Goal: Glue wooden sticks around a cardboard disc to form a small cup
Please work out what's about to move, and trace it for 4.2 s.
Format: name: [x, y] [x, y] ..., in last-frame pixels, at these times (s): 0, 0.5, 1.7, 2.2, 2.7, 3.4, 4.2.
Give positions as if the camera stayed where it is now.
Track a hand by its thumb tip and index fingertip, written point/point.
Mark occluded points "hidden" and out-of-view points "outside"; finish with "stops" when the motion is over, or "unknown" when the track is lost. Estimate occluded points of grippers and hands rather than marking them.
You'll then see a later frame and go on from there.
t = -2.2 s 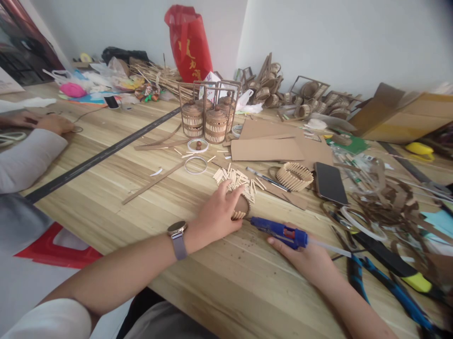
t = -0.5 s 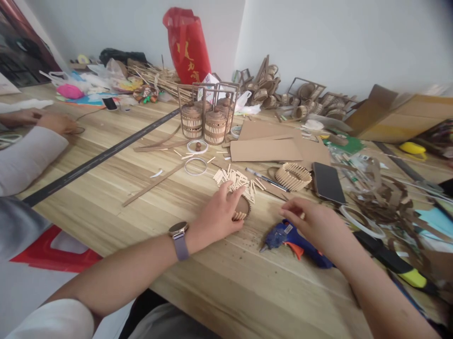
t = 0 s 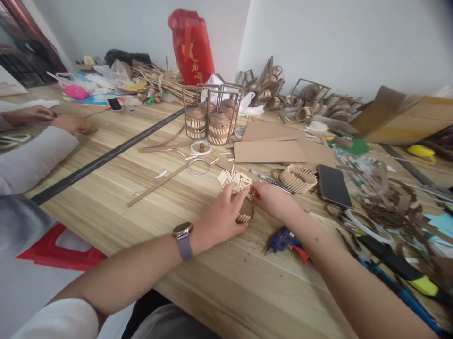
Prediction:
short wooden stick: hidden hidden [257, 208] [260, 213] [252, 219] stops
right hand: [256, 196]/[252, 196] [256, 196]/[254, 200] [261, 206]/[256, 208] [263, 212]/[260, 216] [257, 219]/[253, 222] stops

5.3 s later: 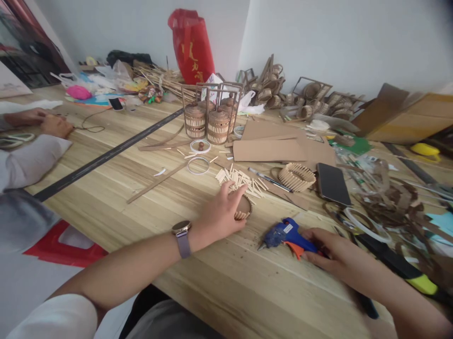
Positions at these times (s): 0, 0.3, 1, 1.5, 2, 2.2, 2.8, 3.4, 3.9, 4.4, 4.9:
blue hot glue gun: [289, 234] [301, 226] [294, 235] [287, 235] [286, 235] [285, 235] [285, 235] [285, 236] [303, 227] [288, 245] [288, 245]
right hand: [302, 249]/[300, 245] [302, 245]/[300, 237] [279, 240]/[280, 241] [272, 240]/[279, 245] [271, 239]/[276, 240] [271, 239]/[276, 242] [271, 239]/[278, 243] [271, 239]/[277, 242] [286, 234]/[289, 237] [289, 217]/[291, 222] [263, 203]/[257, 202]

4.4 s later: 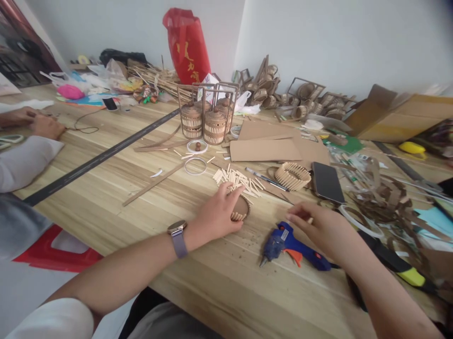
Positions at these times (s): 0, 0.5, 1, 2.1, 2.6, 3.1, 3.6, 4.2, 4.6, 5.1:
short wooden stick: hidden hidden [257, 206] [246, 217] [244, 216] [244, 217] [244, 217] [245, 217] hidden hidden
right hand: [286, 216]/[288, 220] [261, 202]/[255, 201] [263, 209]/[255, 204] [249, 218]/[248, 221] [249, 218]/[249, 222] [248, 217]/[248, 221] [247, 218]/[248, 221] [247, 217]/[247, 221] [267, 214]/[263, 214] [298, 253]/[298, 250]

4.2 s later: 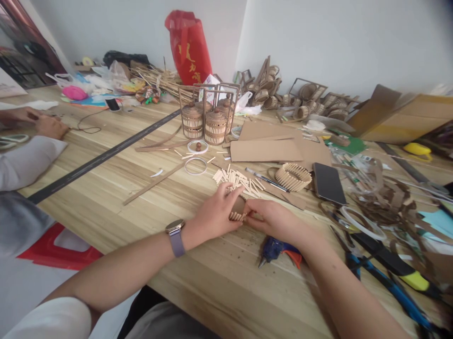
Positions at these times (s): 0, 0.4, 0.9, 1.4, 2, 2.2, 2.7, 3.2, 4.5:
blue hot glue gun: [282, 248] [282, 248] [287, 240] [280, 233] [293, 219] [309, 217] [282, 226] [279, 230] [277, 230]
right hand: [246, 218]/[247, 221] [266, 214]/[263, 214] [298, 254]/[297, 251] [292, 241]/[289, 242] [296, 231]/[292, 227] [293, 231]/[292, 229] [270, 235]/[268, 232] [268, 236]/[270, 237] [266, 236]/[270, 240]

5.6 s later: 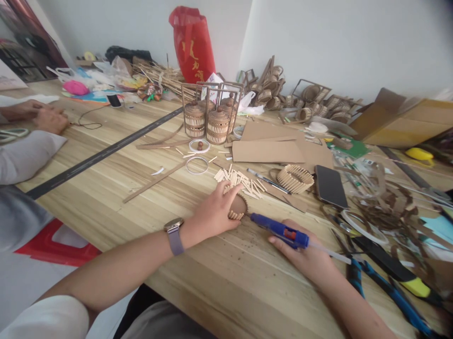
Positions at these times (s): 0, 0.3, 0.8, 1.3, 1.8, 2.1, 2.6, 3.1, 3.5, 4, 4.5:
blue hot glue gun: [284, 232] [292, 232] [284, 246] stops
short wooden stick: hidden hidden hidden hidden [256, 200] [249, 215] [244, 217] stops
right hand: [269, 235]/[277, 240] [283, 238]/[284, 246] [284, 214]/[287, 222] [254, 198]/[252, 202] [262, 204]/[252, 197] [253, 215]/[252, 216] [246, 217]/[247, 220] stops

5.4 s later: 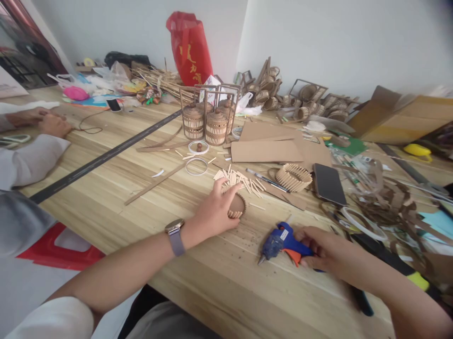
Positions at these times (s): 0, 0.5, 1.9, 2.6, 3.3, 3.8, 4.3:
blue hot glue gun: [286, 240] [305, 228] [279, 232] [278, 232] [278, 232] [294, 228] [282, 244]
right hand: [301, 257]/[299, 248] [297, 246]/[290, 231] [265, 238]/[271, 240] [264, 238]/[272, 241] [265, 237]/[276, 242] [276, 229]/[284, 233] [280, 233]/[292, 246]

